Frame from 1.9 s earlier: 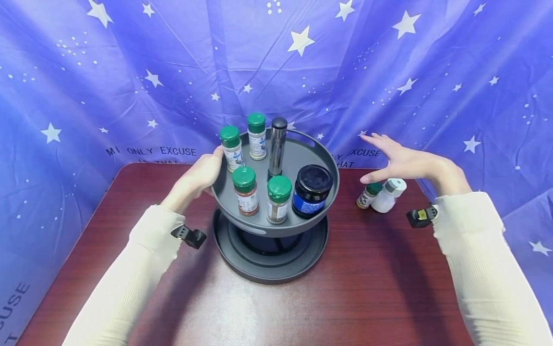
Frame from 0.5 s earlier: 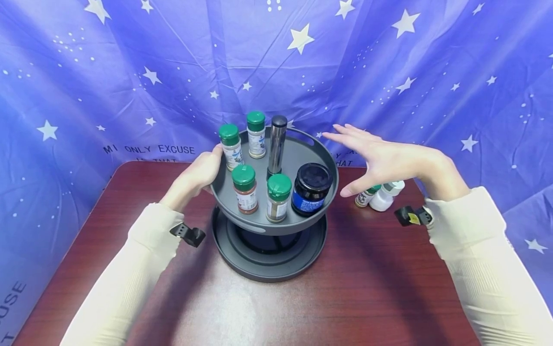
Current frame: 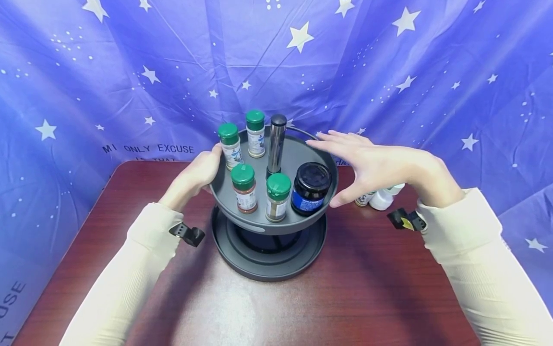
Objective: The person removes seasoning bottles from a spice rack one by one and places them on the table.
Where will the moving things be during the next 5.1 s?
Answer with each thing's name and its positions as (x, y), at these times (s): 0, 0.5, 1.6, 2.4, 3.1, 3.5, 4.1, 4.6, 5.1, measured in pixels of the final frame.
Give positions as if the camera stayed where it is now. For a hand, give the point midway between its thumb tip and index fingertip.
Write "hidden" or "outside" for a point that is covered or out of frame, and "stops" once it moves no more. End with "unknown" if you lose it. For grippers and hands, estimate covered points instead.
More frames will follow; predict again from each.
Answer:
black jar with blue label: (310, 188) (310, 188) (307, 191) (307, 194) (309, 194) (312, 192) (321, 183) (329, 172) (340, 163)
right hand: (328, 172) (310, 181) (299, 195) (300, 195) (307, 197) (310, 194) (319, 176) (328, 162) (337, 152)

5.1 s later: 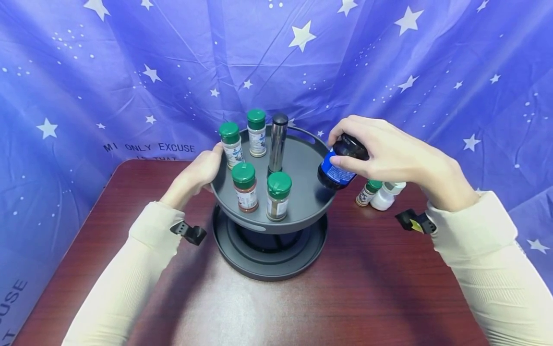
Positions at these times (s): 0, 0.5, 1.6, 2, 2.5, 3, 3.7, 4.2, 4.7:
black jar with blue label: (342, 162) (353, 159) (376, 159) (377, 157) (381, 158) (382, 161) (382, 166) (383, 175) (383, 181)
right hand: (339, 151) (350, 149) (374, 158) (376, 158) (381, 156) (382, 159) (383, 164) (382, 173) (385, 178)

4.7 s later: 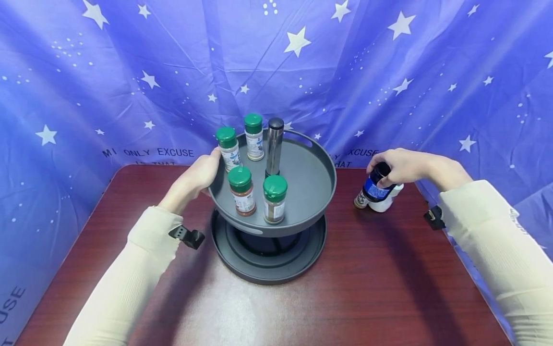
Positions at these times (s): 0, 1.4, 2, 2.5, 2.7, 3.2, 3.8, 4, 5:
black jar with blue label: (379, 183) (374, 201) (371, 206) (369, 209) stops
right hand: (381, 179) (379, 200) (377, 204) (374, 208) (374, 207) (372, 208) (370, 207) (375, 209) (377, 209)

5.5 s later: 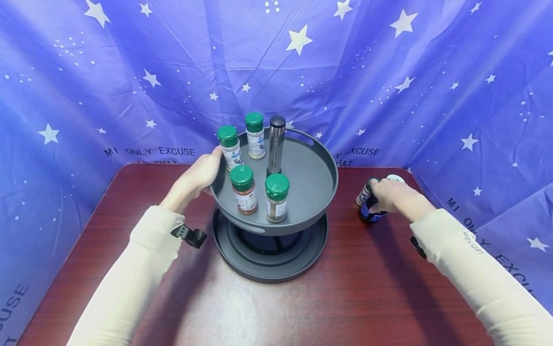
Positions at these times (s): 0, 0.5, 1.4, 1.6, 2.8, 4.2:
right hand: (381, 200) (380, 177) (377, 162) (377, 160) (351, 144) (303, 171)

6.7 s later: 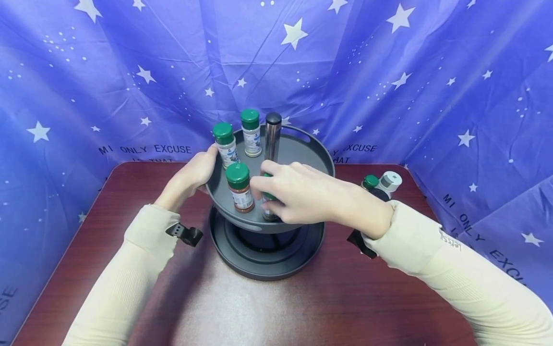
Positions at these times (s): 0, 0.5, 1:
green-capped bottle of brown spice: (270, 198) (275, 194) (296, 175)
right hand: (270, 203) (277, 196) (296, 174)

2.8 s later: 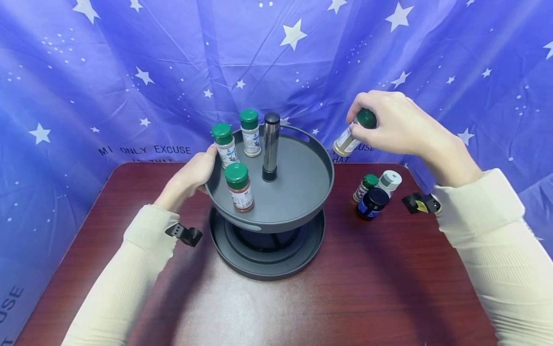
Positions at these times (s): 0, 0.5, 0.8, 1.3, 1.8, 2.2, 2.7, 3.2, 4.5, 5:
green-capped bottle of brown spice: (354, 133) (364, 136) (371, 136) (379, 144) (391, 149) (402, 155) (409, 170) (409, 180) (397, 198) (395, 201)
right hand: (360, 124) (368, 126) (376, 128) (383, 136) (394, 143) (404, 150) (416, 167) (417, 179) (406, 197) (401, 197)

